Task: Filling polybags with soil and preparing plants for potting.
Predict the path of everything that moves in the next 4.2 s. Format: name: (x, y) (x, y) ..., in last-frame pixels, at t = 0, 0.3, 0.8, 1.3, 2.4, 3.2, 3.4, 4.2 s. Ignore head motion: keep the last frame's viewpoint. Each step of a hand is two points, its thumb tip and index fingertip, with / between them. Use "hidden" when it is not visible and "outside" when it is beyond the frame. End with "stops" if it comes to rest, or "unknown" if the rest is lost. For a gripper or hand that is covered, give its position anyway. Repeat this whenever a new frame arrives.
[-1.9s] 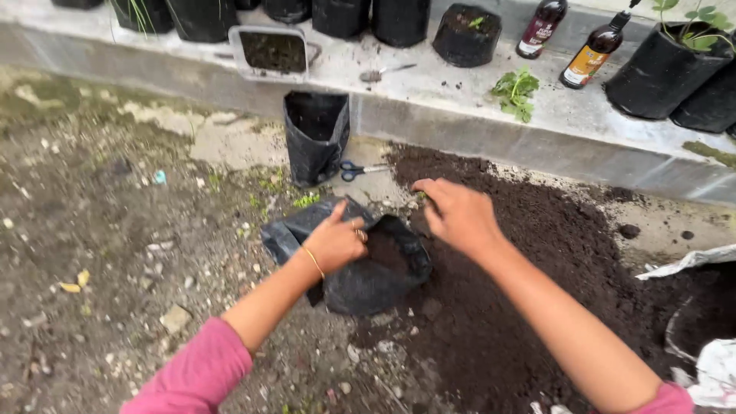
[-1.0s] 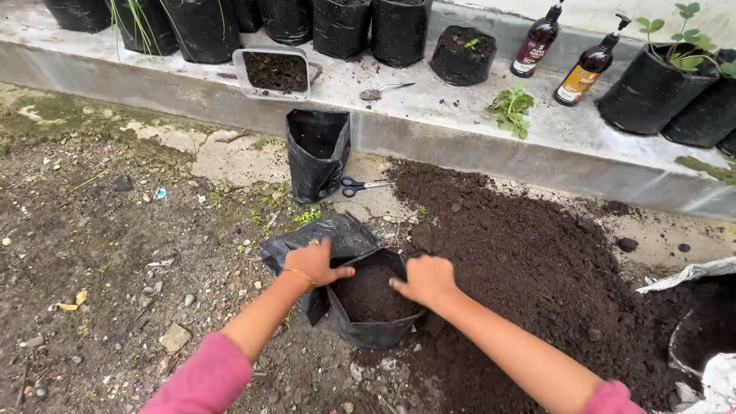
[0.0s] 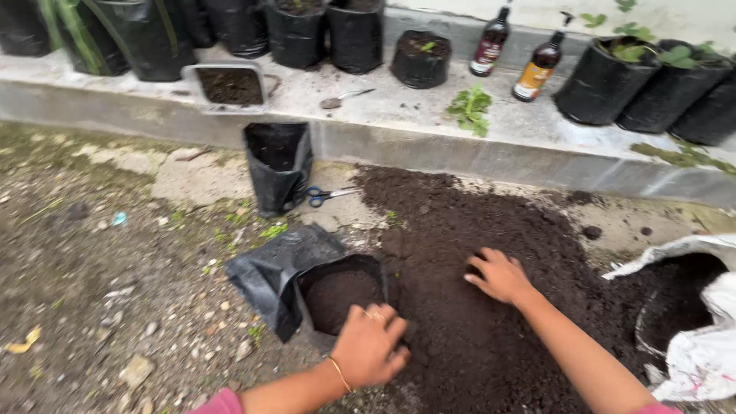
left hand: (402, 353)/(390, 331) (458, 301)/(446, 272) (453, 261)/(446, 246) (436, 255)/(434, 252) (340, 272)/(344, 267) (296, 295)/(304, 294) (269, 251)/(287, 249) (362, 308)/(351, 305)
right hand: (466, 276)/(467, 260) (543, 297)/(542, 280) (543, 261)/(538, 253) (505, 257)/(486, 245) (349, 277)/(351, 264) (380, 336)/(378, 328) (382, 314)/(390, 316) (364, 308)/(358, 285)

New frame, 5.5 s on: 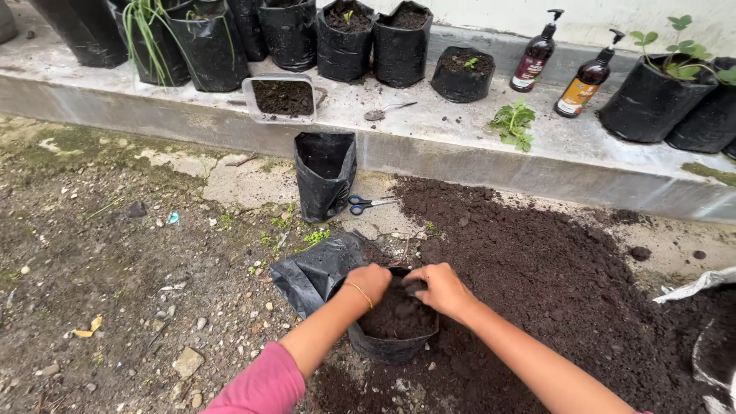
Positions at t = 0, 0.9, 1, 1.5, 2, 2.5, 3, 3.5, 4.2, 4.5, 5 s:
black polybag with soil: (393, 320) (385, 312) (385, 311) (391, 309) (387, 306) (389, 311) (389, 312) (392, 310) (393, 308) (397, 310) (394, 315)
left hand: (381, 284)/(380, 282) (366, 264)/(357, 260) (370, 267)/(356, 262) (357, 290)/(350, 290) (351, 283)/(338, 277) (349, 263)/(343, 274) (361, 266)/(354, 268) (360, 267)/(347, 276) (358, 279)/(340, 278) (354, 289)/(330, 280) (387, 307)/(371, 289)
right hand: (416, 295)/(404, 282) (382, 334)/(361, 306) (393, 330)/(371, 313) (415, 267)/(418, 255) (418, 292)/(429, 281) (408, 269)/(414, 287) (400, 279)/(409, 284) (415, 262)/(426, 260) (438, 275)/(443, 261) (419, 273)/(431, 262) (399, 283)/(407, 270)

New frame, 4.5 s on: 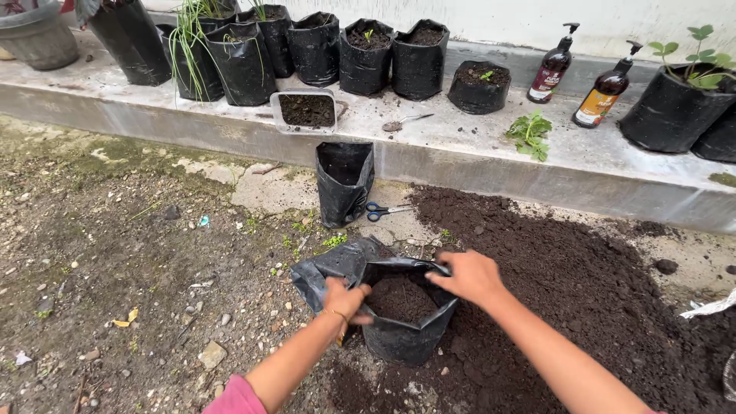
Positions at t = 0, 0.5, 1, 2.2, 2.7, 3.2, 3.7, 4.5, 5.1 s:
black polybag with soil: (407, 312) (403, 313) (400, 304) (394, 301) (393, 301) (400, 300) (401, 299) (398, 297) (399, 304)
left hand: (367, 290)/(344, 282) (397, 306)/(382, 288) (381, 322)/(384, 315) (385, 243)/(371, 254) (398, 258)/(378, 251) (382, 316)/(383, 309) (366, 320)/(373, 308) (430, 317)/(426, 310) (528, 345)/(495, 312)
right hand: (429, 276)/(442, 267) (409, 283)/(417, 271) (438, 319)/(426, 312) (406, 249)/(406, 244) (411, 314)/(418, 296) (441, 321)/(423, 310) (453, 319)/(439, 307) (492, 305)/(478, 289) (593, 348)/(613, 336)

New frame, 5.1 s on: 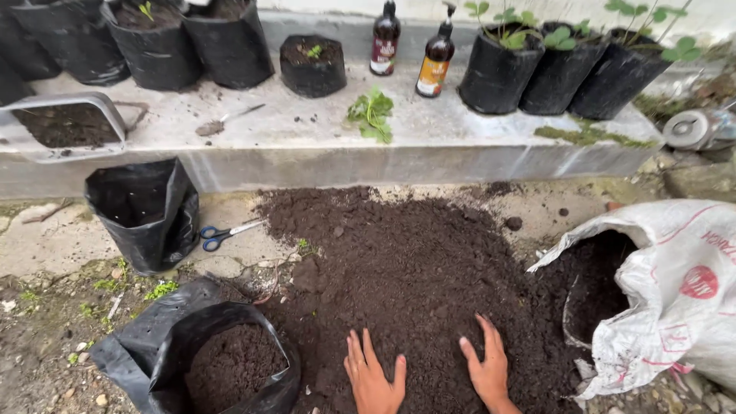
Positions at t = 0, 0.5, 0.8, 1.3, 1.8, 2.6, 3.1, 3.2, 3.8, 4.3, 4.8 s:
black polybag with soil: (228, 366) (228, 366) (228, 366) (228, 366) (228, 366) (228, 366) (237, 371) (228, 371) (233, 376) (222, 388) (232, 379)
left hand: (402, 357)/(365, 329) (393, 317)/(392, 310) (342, 298)/(342, 287) (185, 307)/(193, 309) (243, 342)/(237, 329) (260, 374)/(245, 351) (207, 406)/(218, 389) (197, 390)/(215, 379) (186, 382)/(193, 374) (163, 385)/(168, 373) (258, 410)/(250, 396)
right hand: (463, 336)/(480, 315) (455, 321)/(439, 314) (420, 290)/(393, 277) (263, 287)/(246, 287) (249, 364)/(242, 336) (240, 393)/(223, 365) (237, 391)/(187, 356) (257, 401)/(221, 370) (253, 392)/(217, 384) (216, 409)/(231, 378) (278, 392)/(281, 383)

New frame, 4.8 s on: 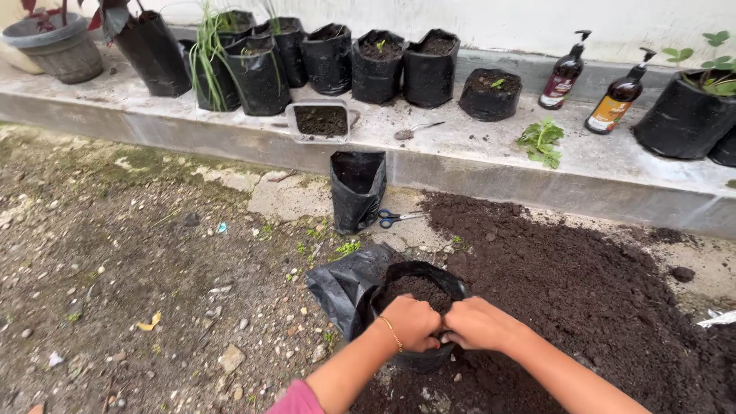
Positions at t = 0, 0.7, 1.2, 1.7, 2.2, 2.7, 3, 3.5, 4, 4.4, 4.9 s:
left hand: (433, 346)/(426, 335) (540, 350)/(524, 325) (551, 362)/(515, 308) (564, 332)/(543, 298) (457, 275)/(445, 233) (404, 302)/(383, 275) (411, 310)/(388, 277) (391, 293)/(390, 284) (392, 295)/(389, 284) (398, 292)/(397, 286) (495, 324)/(498, 313)
right hand: (453, 338)/(456, 333) (551, 329)/(538, 282) (543, 344)/(525, 297) (555, 328)/(559, 299) (456, 267)/(456, 231) (422, 291)/(403, 270) (432, 322)/(399, 270) (421, 316)/(402, 287) (424, 296)/(407, 281) (420, 309)/(414, 289) (526, 293)/(525, 264)

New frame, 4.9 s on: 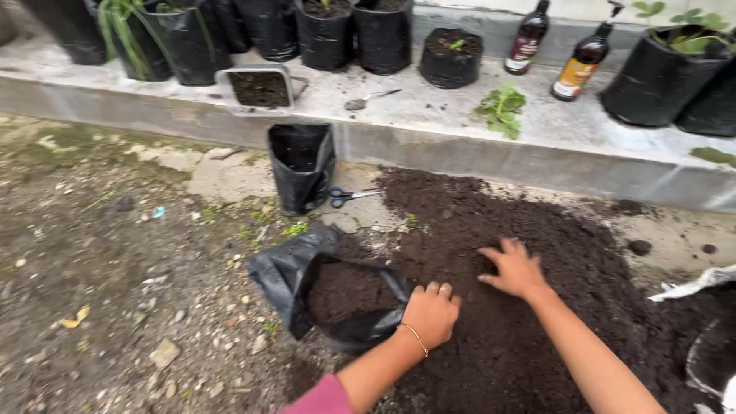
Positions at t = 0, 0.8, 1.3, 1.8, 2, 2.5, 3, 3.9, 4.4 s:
left hand: (445, 317)/(448, 306) (482, 293)/(472, 275) (484, 259)/(468, 248) (346, 262)/(344, 243) (336, 284)/(336, 264) (334, 271)/(339, 263) (334, 301)/(337, 293) (350, 299)/(330, 297) (324, 305)/(302, 290)
right hand: (482, 281)/(483, 250) (499, 278)/(507, 267) (496, 257)/(486, 257) (370, 247)/(374, 234) (360, 263)/(356, 253) (370, 271)/(360, 258) (392, 293)/(368, 291) (365, 319)/(343, 317) (395, 292)/(371, 297)

